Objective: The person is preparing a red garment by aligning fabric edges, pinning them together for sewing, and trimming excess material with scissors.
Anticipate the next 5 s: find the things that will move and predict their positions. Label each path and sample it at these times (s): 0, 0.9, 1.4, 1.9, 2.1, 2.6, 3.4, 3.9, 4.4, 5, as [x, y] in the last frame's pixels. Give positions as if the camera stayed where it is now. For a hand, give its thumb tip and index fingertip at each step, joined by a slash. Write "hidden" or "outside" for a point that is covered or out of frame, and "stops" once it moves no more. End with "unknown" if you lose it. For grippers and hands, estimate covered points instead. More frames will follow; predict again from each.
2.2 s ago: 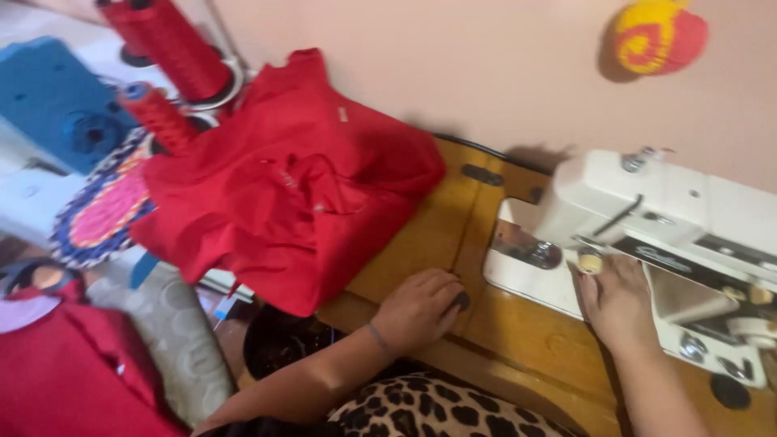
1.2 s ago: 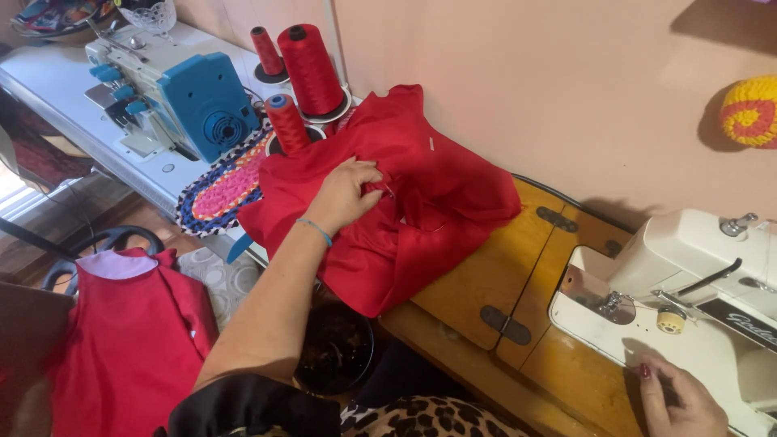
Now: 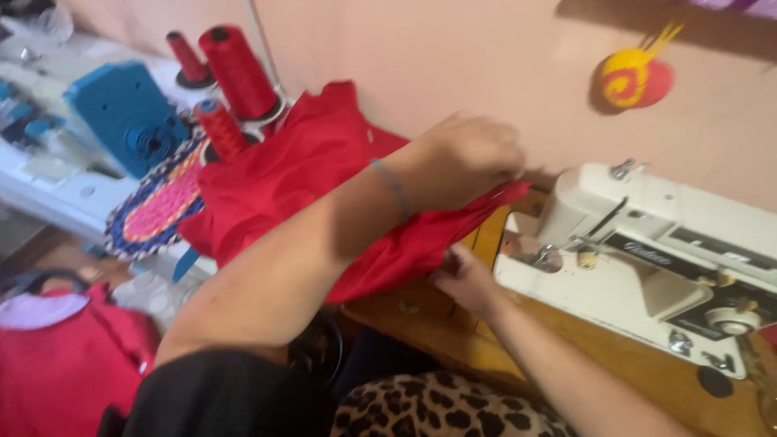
red garment: [318, 182] [348, 201] [325, 199] [321, 195] [338, 199] [404, 229] [387, 227] [376, 227] [349, 218] [356, 223]
left hand: [519, 166]/[511, 174] [394, 138]/[404, 132] [365, 106]/[375, 104] [325, 41]/[330, 37] [379, 36]/[368, 36] [522, 130]/[502, 127] [446, 142]/[431, 142] [443, 159]/[441, 159] [462, 199]/[462, 204] [477, 242]/[480, 250]
right hand: [430, 281]/[433, 245] [397, 204]/[410, 168] [378, 202]/[381, 188] [453, 215]/[453, 201] [480, 230]/[478, 224] [524, 289]/[522, 267] [535, 305]/[522, 281] [541, 323]/[530, 302] [560, 321]/[559, 290] [530, 286]/[555, 270]

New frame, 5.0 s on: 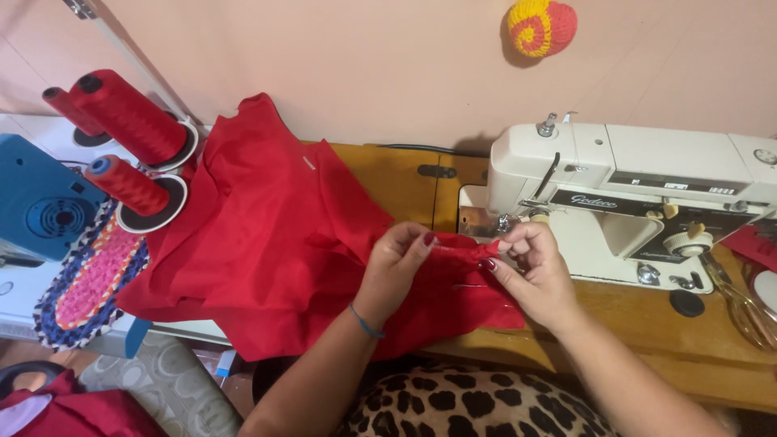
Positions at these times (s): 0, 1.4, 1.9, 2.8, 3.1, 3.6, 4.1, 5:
red garment: [297, 249] [309, 241] [306, 231] [302, 231] [294, 229] [287, 228] [282, 223] [301, 237]
yellow and pink crocheted pincushion: [541, 27] [541, 27] [541, 27] [529, 12] [542, 20] stops
left hand: [427, 234]/[434, 240] [477, 266]/[488, 261] [468, 258]/[476, 256] [433, 202]/[435, 200] [439, 189]/[440, 188] [452, 244]/[456, 225] [471, 272]/[476, 277] [463, 241]/[468, 230]
right hand: [494, 262]/[513, 240] [534, 287]/[528, 283] [626, 253]/[618, 250] [524, 47]/[510, 19] [465, 207]/[449, 196] [471, 228]/[469, 219] [482, 278]/[472, 270] [494, 248]/[481, 244]

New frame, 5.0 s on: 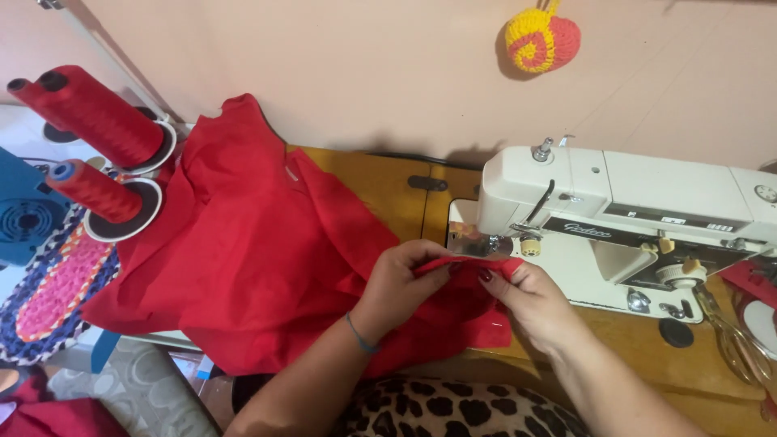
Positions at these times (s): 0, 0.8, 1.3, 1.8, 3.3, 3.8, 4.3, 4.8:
left hand: [451, 270]/[457, 259] [471, 291]/[466, 265] [451, 293]/[456, 245] [439, 270]/[440, 269] [428, 258]/[438, 251] [422, 251]/[428, 254] [418, 256]/[425, 258] [420, 259]/[425, 261]
right hand: [483, 277]/[470, 271] [509, 257]/[495, 262] [478, 289]/[472, 274] [482, 277]/[477, 268] [460, 295]/[455, 286] [444, 285]/[446, 301] [563, 28]/[556, 21] [564, 24]/[553, 22]

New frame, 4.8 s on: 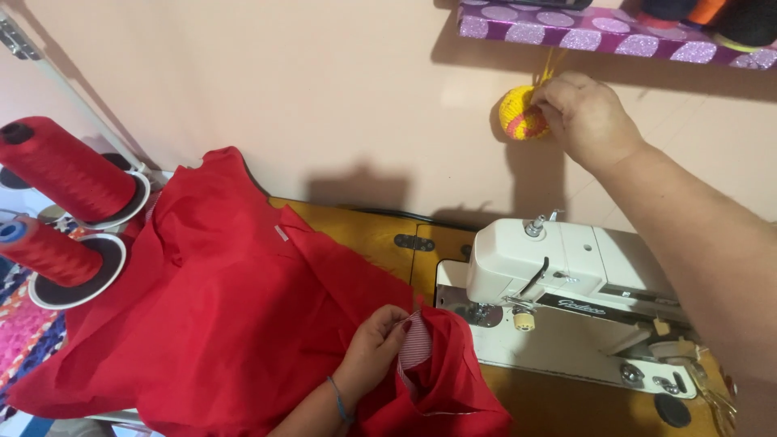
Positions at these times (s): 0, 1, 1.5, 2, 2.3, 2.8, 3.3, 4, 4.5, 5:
red garment: [249, 322] [251, 315] [248, 316] [254, 322] [256, 325] [253, 336] [251, 343] [249, 356] stops
yellow and pink crocheted pincushion: [524, 113] [528, 116] [526, 116] [532, 127] stops
left hand: [407, 325]/[413, 327] [408, 328]/[412, 327] [406, 329]/[413, 328] [409, 328]/[401, 333] [398, 314]/[394, 311] [340, 315]/[338, 307] outside [430, 411]/[421, 414] [423, 397]/[426, 396] [416, 389]/[425, 386]
right hand: [546, 104]/[535, 102] [554, 103]/[553, 98] [546, 106]/[546, 101] [546, 169]/[547, 151] [505, 380]/[497, 366] [466, 411]/[465, 377] [466, 404]/[462, 377] [474, 409]/[467, 383] [447, 415]/[450, 402] [450, 420]/[459, 419]

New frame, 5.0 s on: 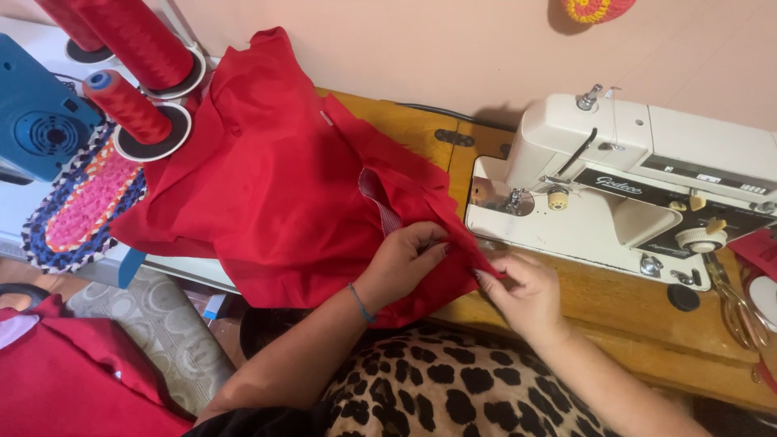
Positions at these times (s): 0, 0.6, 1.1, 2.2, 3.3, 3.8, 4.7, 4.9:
red garment: [301, 200] [297, 199] [296, 202] [297, 190] [291, 190] [291, 186] [304, 191] [303, 187]
yellow and pink crocheted pincushion: [597, 7] [597, 7] [597, 7] outside outside stops
left hand: [446, 244]/[453, 244] [435, 241]/[448, 228] [454, 257]/[465, 256] [441, 245]/[443, 249] [448, 230]/[461, 223] [441, 250]/[452, 189] [471, 236]/[467, 220] [479, 230]/[481, 214]
right hand: [472, 276]/[480, 275] [462, 305]/[461, 295] [462, 262]/[466, 240] [615, 0]/outside [458, 277]/[461, 228] [479, 254]/[462, 231] [488, 219]/[477, 216] [489, 221]/[479, 221]

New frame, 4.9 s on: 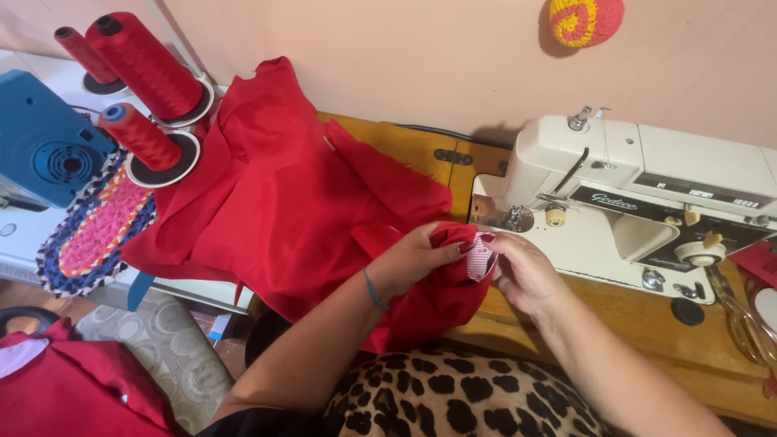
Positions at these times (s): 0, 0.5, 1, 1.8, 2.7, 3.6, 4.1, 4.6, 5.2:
red garment: [306, 212] [303, 220] [296, 224] [292, 213] [305, 190] [309, 189] [312, 215] stops
left hand: [477, 251]/[479, 235] [467, 237]/[464, 227] [459, 245]/[461, 234] [460, 246]/[460, 245] [454, 249]/[455, 250] [453, 245]/[452, 247] [480, 242]/[485, 235] [447, 221]/[457, 207] [443, 225]/[454, 213]
right hand: [487, 241]/[478, 242] [476, 257]/[475, 240] [481, 247]/[480, 246] [487, 245]/[484, 237] [608, 6]/[615, 0] [630, 22]/[632, 6] [502, 274]/[506, 221] [517, 272]/[510, 235] [530, 287]/[536, 292]

